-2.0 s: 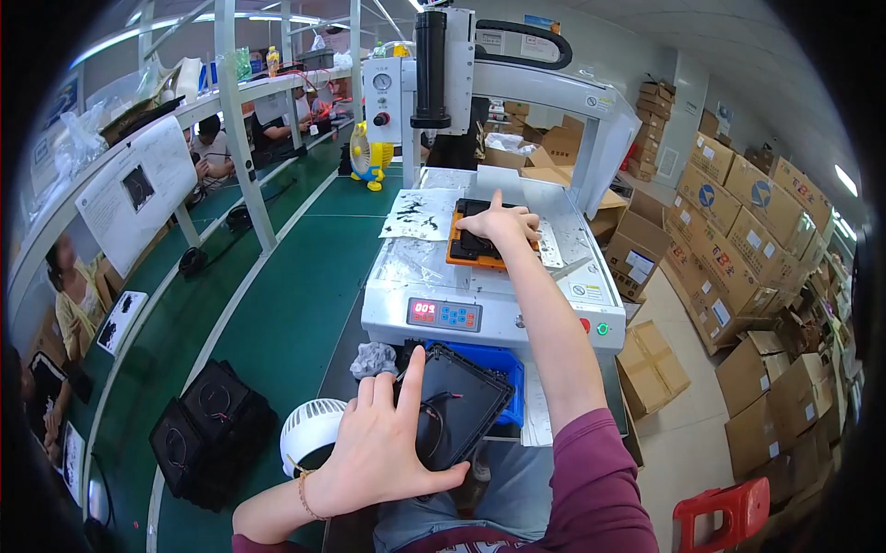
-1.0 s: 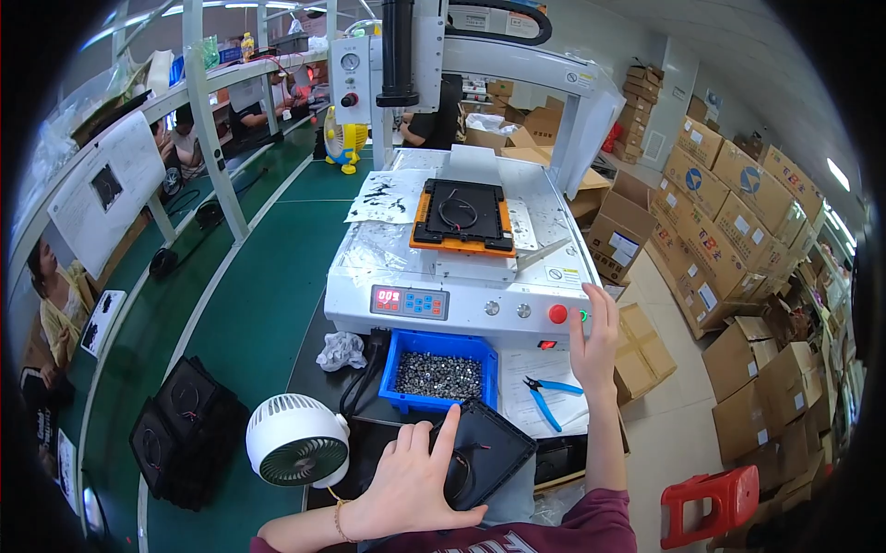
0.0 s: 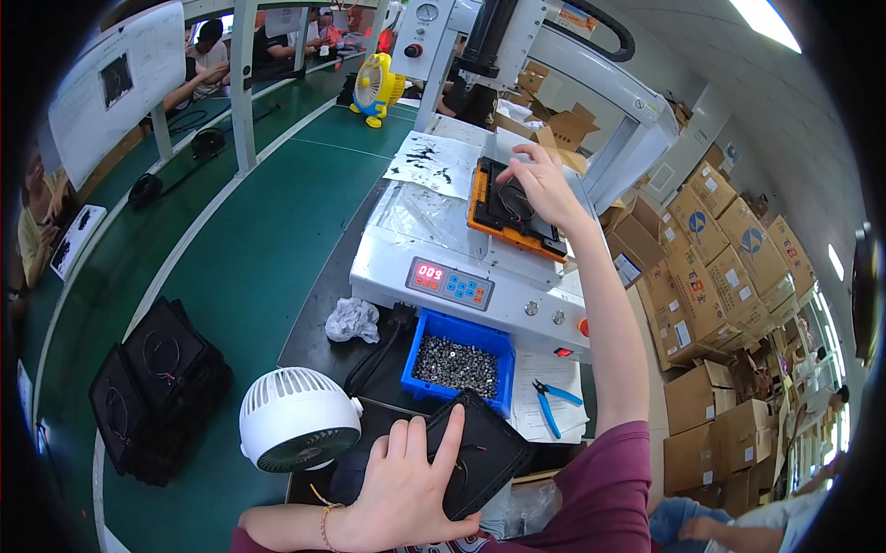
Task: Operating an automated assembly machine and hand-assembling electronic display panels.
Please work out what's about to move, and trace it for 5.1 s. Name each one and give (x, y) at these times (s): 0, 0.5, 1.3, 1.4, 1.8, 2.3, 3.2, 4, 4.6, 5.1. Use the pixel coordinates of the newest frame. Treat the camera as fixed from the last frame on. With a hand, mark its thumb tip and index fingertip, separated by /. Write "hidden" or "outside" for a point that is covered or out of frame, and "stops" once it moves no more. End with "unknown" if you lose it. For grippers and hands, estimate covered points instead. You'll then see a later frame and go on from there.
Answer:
black panel with coiled cable: (473, 453) (470, 456) (475, 457) (474, 455) (474, 459) (472, 457) (481, 441) (455, 457) (457, 462) (394, 412)
left hand: (483, 516)/(460, 409) (476, 513)/(455, 410) (472, 512)/(456, 410) (472, 511)/(456, 408) (471, 513)/(453, 412) (469, 512)/(453, 411) (482, 498)/(451, 395) (372, 440)/(431, 428) (412, 446)/(465, 438) (360, 432)/(437, 372)
right hand: (512, 167)/(505, 173) (507, 192)/(499, 201) (511, 204)/(501, 211) (508, 202)/(497, 211) (521, 193)/(506, 197) (600, 255)/(591, 240) (568, 402)/(577, 381) (511, 438)/(491, 423) (479, 474)/(453, 468) (510, 488)/(469, 483)

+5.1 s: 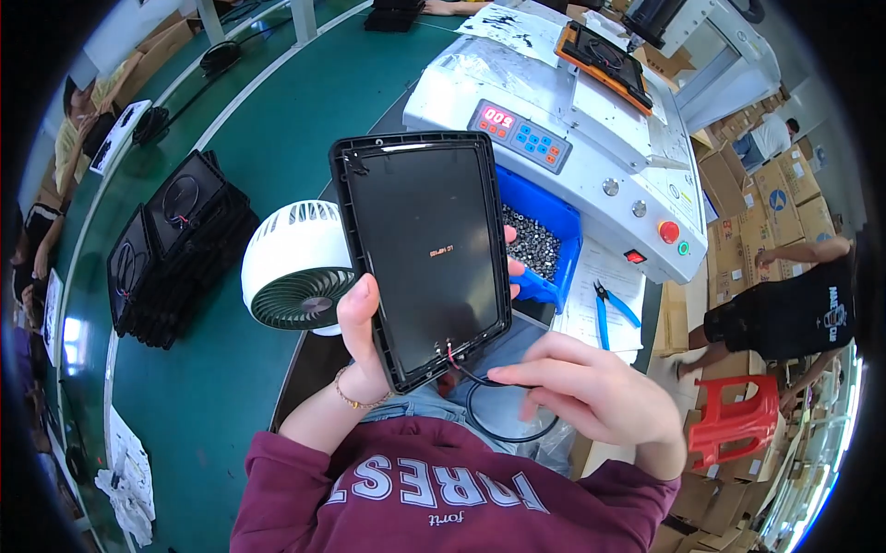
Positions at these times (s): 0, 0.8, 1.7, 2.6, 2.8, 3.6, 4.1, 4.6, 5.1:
black panel with coiled cable: (424, 256) (435, 268) (417, 285) (151, 480) (181, 484) (195, 481) (192, 510) stops
left hand: (365, 261)/(489, 219) (402, 307)/(489, 222) (410, 358)/(466, 240) (160, 497)/(147, 433) (179, 504)/(178, 471) (214, 453)/(174, 488) (170, 473)/(147, 482) (114, 301)/(136, 275) (130, 296)/(150, 271)
right hand: (547, 398)/(499, 376) (476, 371)/(489, 377) (474, 365)/(478, 363) (430, 360)/(414, 330) (407, 354)/(397, 336) (439, 353)/(431, 345) (435, 372)/(423, 359) (601, 176)/(503, 142) (323, 87)/(335, 99)

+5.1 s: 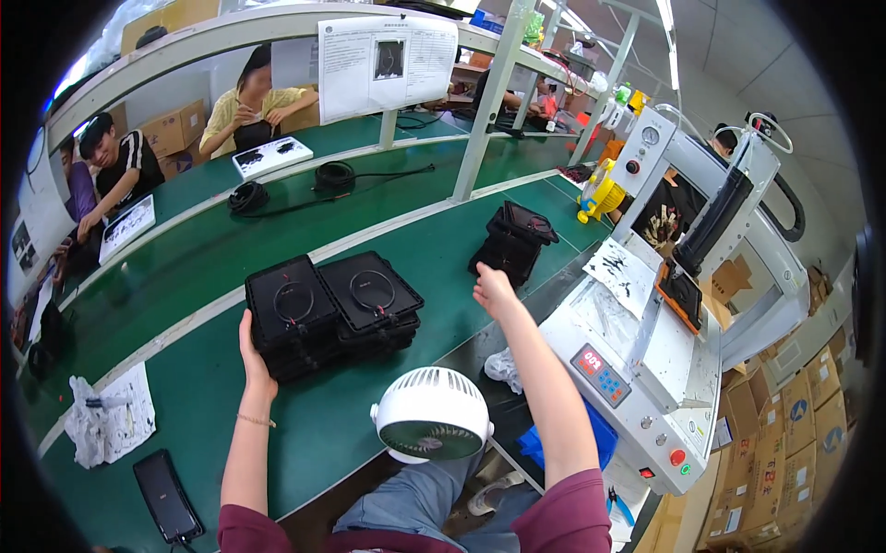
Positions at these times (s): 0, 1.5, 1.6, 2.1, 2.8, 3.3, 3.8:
small uneven stack of black panels: (514, 243) (516, 240) (521, 241) (513, 238) (479, 227) (469, 214) (495, 213)
left hand: (245, 313)/(269, 307) (474, 235)/(475, 261) (480, 241)/(480, 262) (468, 228)/(475, 252) (456, 237)/(469, 255) (448, 215)/(465, 225) (527, 180)/(527, 194)
right hand: (474, 260)/(475, 273) (510, 263)/(521, 279) (514, 266)/(525, 282) (507, 259)/(520, 270) (524, 259)/(511, 263) (513, 236)/(502, 238) (681, 223)/(675, 227)

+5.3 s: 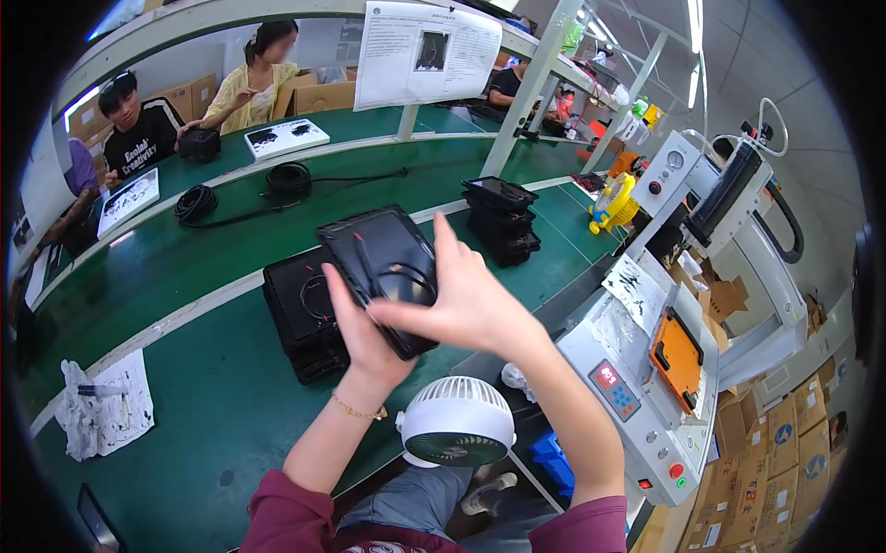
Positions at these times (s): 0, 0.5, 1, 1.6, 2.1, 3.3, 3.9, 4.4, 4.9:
black panel with coiled cable: (385, 276) (318, 255) (323, 253) (367, 263) (393, 275) (632, 495) (603, 495) (594, 455) (585, 448)
black panel with coiled cable: (405, 281) (405, 281) (399, 285) (700, 349) (674, 347) (687, 339) stops
left hand: (329, 265)/(394, 238) (251, 256)/(308, 211) (255, 244)/(320, 201) (306, 236)/(357, 223) (323, 248)/(364, 238) (555, 425)/(602, 470) (551, 467)/(576, 494) (538, 436)/(578, 435) (531, 438)/(567, 421)
right hand: (383, 312)/(448, 221) (397, 306)/(430, 250) (385, 325)/(425, 259) (674, 350)/(713, 352) (657, 333)/(685, 353) (654, 504)/(674, 489) (585, 529)/(579, 512) outside/(525, 534) (515, 520)/(512, 524)

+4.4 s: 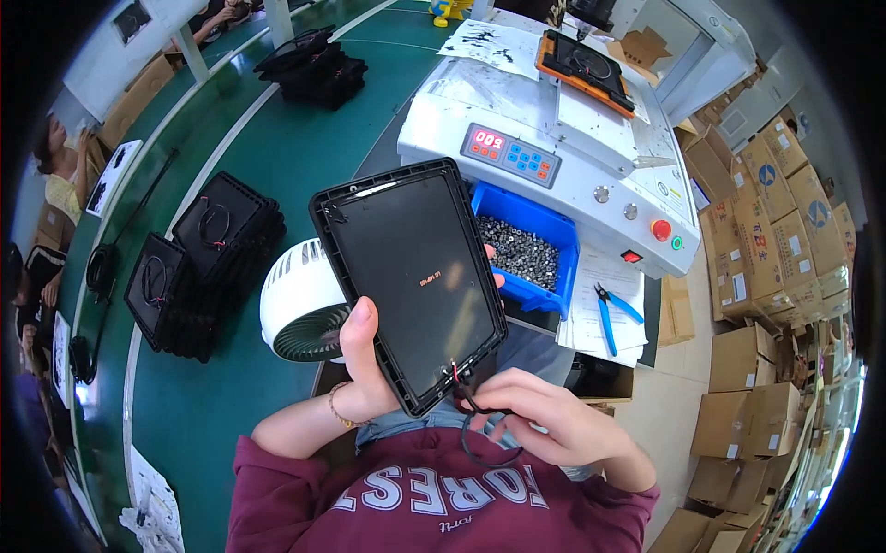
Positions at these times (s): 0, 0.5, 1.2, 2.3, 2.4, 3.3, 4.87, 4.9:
black panel with coiled cable: (410, 283) (396, 279) (396, 280) (374, 289) (372, 286) (170, 437) (198, 528) (198, 528)
left hand: (357, 282)/(466, 239) (342, 292)/(443, 227) (363, 326)/(449, 235) (318, 331)/(417, 231) (321, 326)/(417, 228) (175, 425)/(210, 301) (216, 483)/(176, 495) (208, 474)/(170, 480)
right hand: (509, 422)/(476, 404) (461, 385)/(464, 390) (461, 379)/(462, 375) (460, 386)/(460, 381) (462, 379)/(461, 372) (495, 356)/(425, 342) (443, 351)/(426, 350) (442, 353)/(428, 350)

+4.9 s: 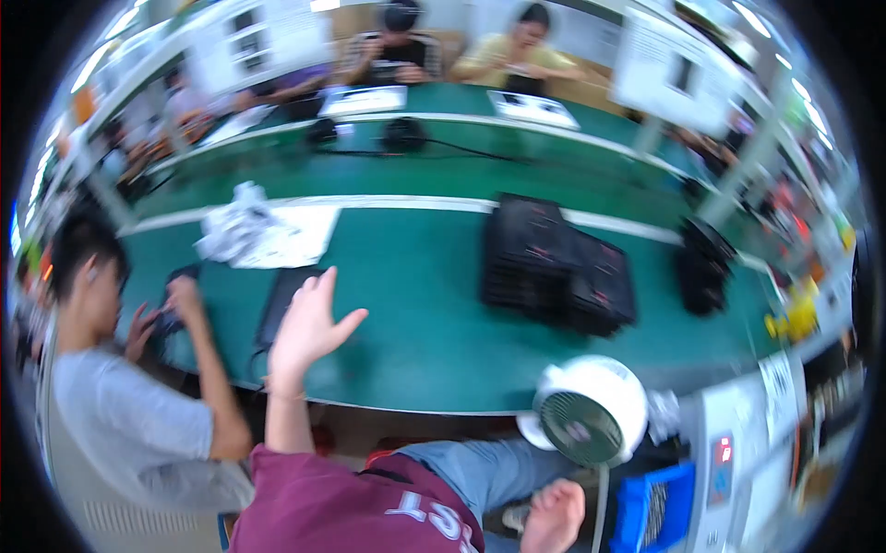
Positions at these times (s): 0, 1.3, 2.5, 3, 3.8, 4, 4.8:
left hand: (357, 315)/(331, 267) (482, 489)/(495, 488) (474, 495)/(487, 496) (474, 496)/(485, 497) (477, 495)/(489, 496) (477, 496)/(489, 497) outside
right hand: (570, 501)/(562, 489) (526, 515)/(529, 509) (505, 506)/(506, 498) (503, 508)/(501, 503) (799, 506)/(788, 503) (801, 477)/(786, 492) (791, 432)/(787, 470)

